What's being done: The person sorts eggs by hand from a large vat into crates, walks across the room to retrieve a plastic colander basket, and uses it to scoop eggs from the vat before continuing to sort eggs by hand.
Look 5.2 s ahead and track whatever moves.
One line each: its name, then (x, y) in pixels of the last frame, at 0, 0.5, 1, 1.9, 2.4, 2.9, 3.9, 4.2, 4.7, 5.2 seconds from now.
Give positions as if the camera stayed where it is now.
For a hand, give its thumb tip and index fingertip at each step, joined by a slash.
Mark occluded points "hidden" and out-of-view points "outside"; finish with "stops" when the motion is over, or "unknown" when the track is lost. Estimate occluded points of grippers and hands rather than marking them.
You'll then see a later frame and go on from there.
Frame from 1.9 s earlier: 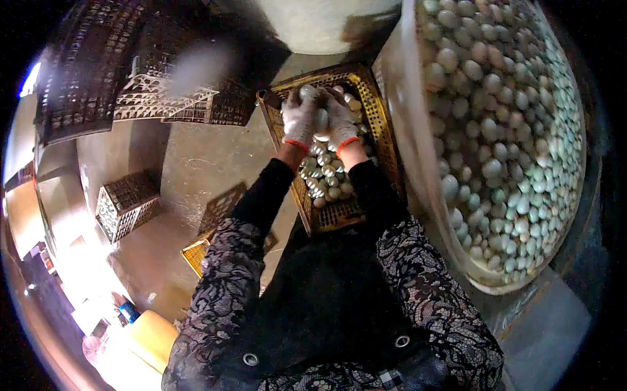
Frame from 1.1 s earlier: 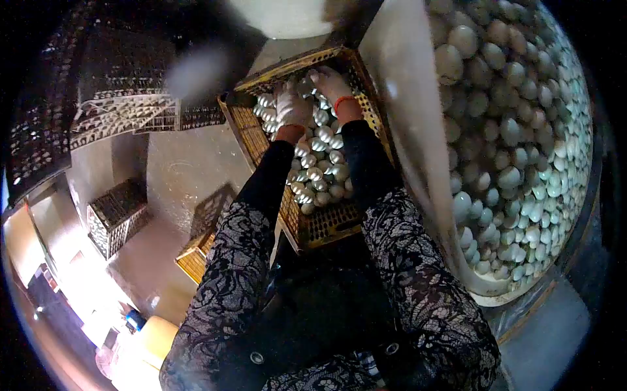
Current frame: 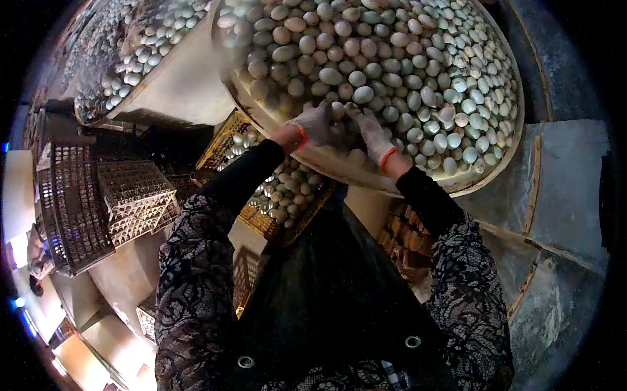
handful of eggs: (341, 119) (336, 116) (336, 114) (217, 168) (273, 162) hidden hidden hidden hidden hidden
handful of eggs: hidden hidden hidden hidden hidden hidden (356, 128) (356, 125) (345, 102) (215, 173)
left hand: (337, 133)/(329, 101) (347, 125)/(337, 101) (341, 115)/(341, 106) (226, 173)/(220, 159) (276, 156)/(267, 142) (230, 133)/(227, 120) (356, 144)/(358, 115) (356, 147)/(351, 106) (345, 124)/(343, 79) (226, 189)/(214, 154)
right hand: (357, 127)/(347, 108) (342, 110)/(334, 105) (347, 98)/(339, 102) (210, 156)/(212, 158) (272, 150)/(277, 146) (283, 178)/(280, 169) (363, 106)/(351, 108) (358, 105)/(352, 102) (349, 83)/(344, 76) (210, 155)/(210, 156)

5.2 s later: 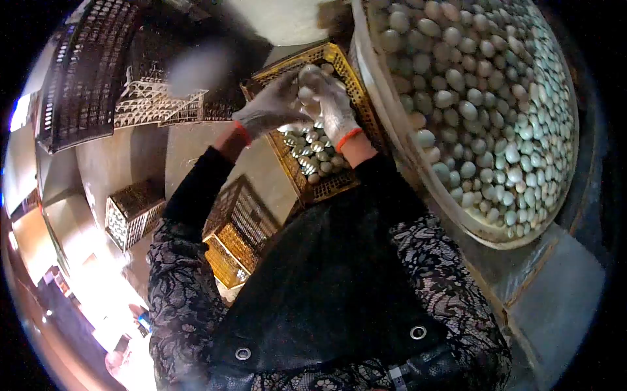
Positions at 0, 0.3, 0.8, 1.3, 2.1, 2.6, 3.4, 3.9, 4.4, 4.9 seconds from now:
handful of eggs: (307, 96) (299, 112) hidden hidden hidden hidden hidden hidden hidden hidden
handful of eggs: hidden hidden hidden hidden (439, 129) (449, 130) (340, 97) (318, 159) hidden hidden
left hand: (314, 121)/(313, 74) (299, 114)/(302, 97) (295, 102)/(298, 85) (428, 120)/(443, 93) (442, 125)/(442, 99) (465, 133)/(457, 122) (355, 84)/(343, 60) (322, 148)/(312, 143) (323, 162)/(316, 143) (436, 126)/(441, 100)
right hand: (316, 73)/(307, 74) (308, 101)/(304, 100) (305, 116)/(313, 108) (468, 175)/(470, 164) (464, 126)/(444, 118) (467, 126)/(446, 112) (367, 70)/(349, 70) (330, 148)/(328, 144) (326, 160)/(329, 160) (468, 166)/(472, 142)

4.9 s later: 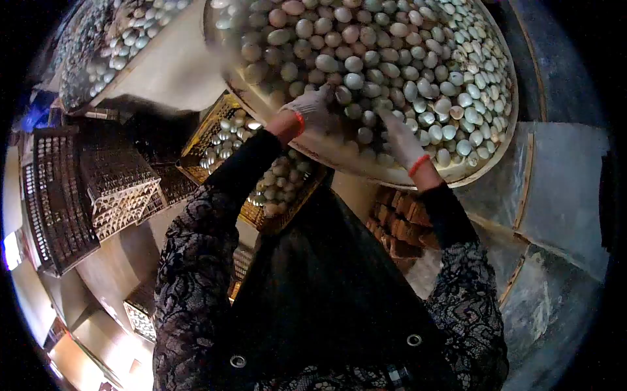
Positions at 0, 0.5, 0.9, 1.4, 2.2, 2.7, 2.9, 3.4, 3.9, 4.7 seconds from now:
handful of eggs: hidden (347, 110) (352, 99) (359, 100) (215, 142) (283, 162) (286, 161) hidden hidden hidden
left hand: (338, 115)/(334, 89) (353, 129)/(348, 89) (353, 111)/(355, 79) (362, 109)/(356, 72) (234, 161)/(202, 122) (289, 166)/(274, 148) (295, 165)/(280, 149) (285, 177)/(284, 168) (235, 229)/(230, 220) (284, 322)/(285, 319)
right hand: (386, 131)/(377, 108) (348, 99)/(349, 91) (361, 83)/(361, 88) (366, 77)/(362, 79) (222, 140)/(208, 119) (283, 154)/(284, 152) (285, 147)/(286, 144) (290, 162)/(291, 152) (301, 181)/(294, 175) (278, 199)/(282, 193)

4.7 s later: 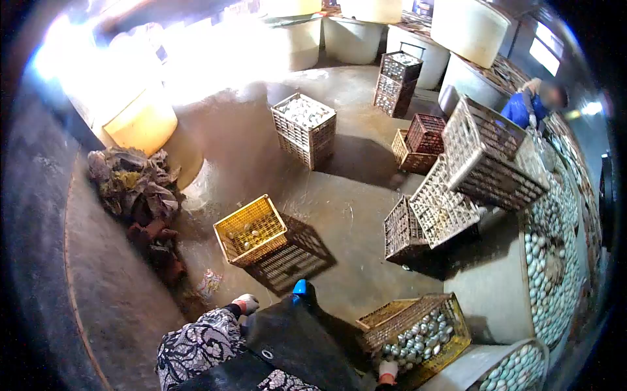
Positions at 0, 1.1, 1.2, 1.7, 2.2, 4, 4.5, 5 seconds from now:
left hand: (255, 305)/(255, 306) (251, 188)/(250, 193) (250, 216)/(248, 218) (216, 109)/(216, 112) (203, 106)/(203, 107) (196, 59)/(197, 59) (194, 57)/(194, 58) (191, 55)/(191, 56)
right hand: (384, 359)/(384, 362) (366, 166)/(367, 167) (335, 134)/(335, 134) (294, 116)/(296, 117) (250, 72)/(250, 74) (220, 55)/(220, 57) (219, 48)/(219, 49) (216, 46)/(216, 47)

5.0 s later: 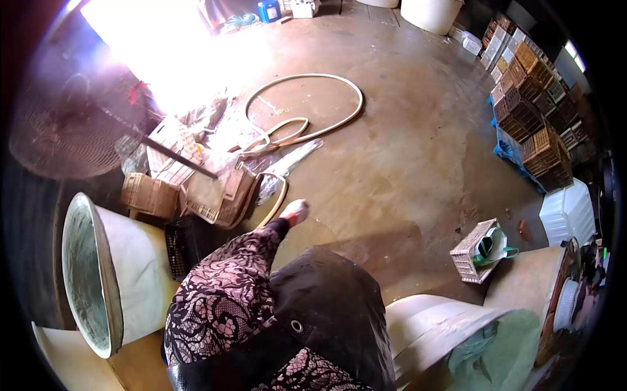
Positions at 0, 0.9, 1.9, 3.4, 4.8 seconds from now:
pink plastic colander basket: hidden hidden hidden (221, 63) (268, 195)
left hand: (304, 210)/(303, 212) (279, 153)/(280, 151) (225, 66)/(225, 69) (230, 58)/(229, 59) (352, 134)/(354, 135)
right hand: (404, 315)/(400, 317) (406, 114)/(405, 115) (300, 23)/(301, 24) (221, 46)/(214, 51) (259, 185)/(260, 188)

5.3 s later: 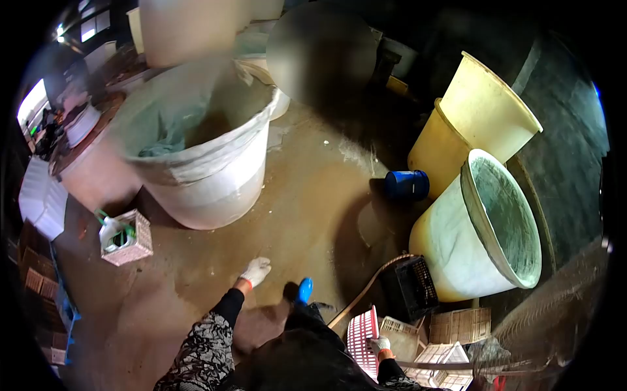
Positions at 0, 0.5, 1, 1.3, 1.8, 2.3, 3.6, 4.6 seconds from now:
pink plastic colander basket: (364, 342) (374, 214) (386, 155) (390, 133) (402, 97) (412, 102) (433, 80) (421, 43)
left hand: (268, 270)/(266, 264) (258, 213)/(255, 217) (323, 105)/(321, 106) (345, 92)/(344, 92) (342, 87)/(340, 89) (398, 66)/(398, 67) (412, 66)/(412, 67) (412, 45)/(410, 44)
right hand: (368, 339)/(365, 339) (380, 214)/(379, 217) (390, 154)/(386, 159) (389, 133)/(389, 136) (404, 97)/(405, 99) (412, 101)/(412, 103) (434, 79)/(434, 81) (429, 44)/(427, 45)

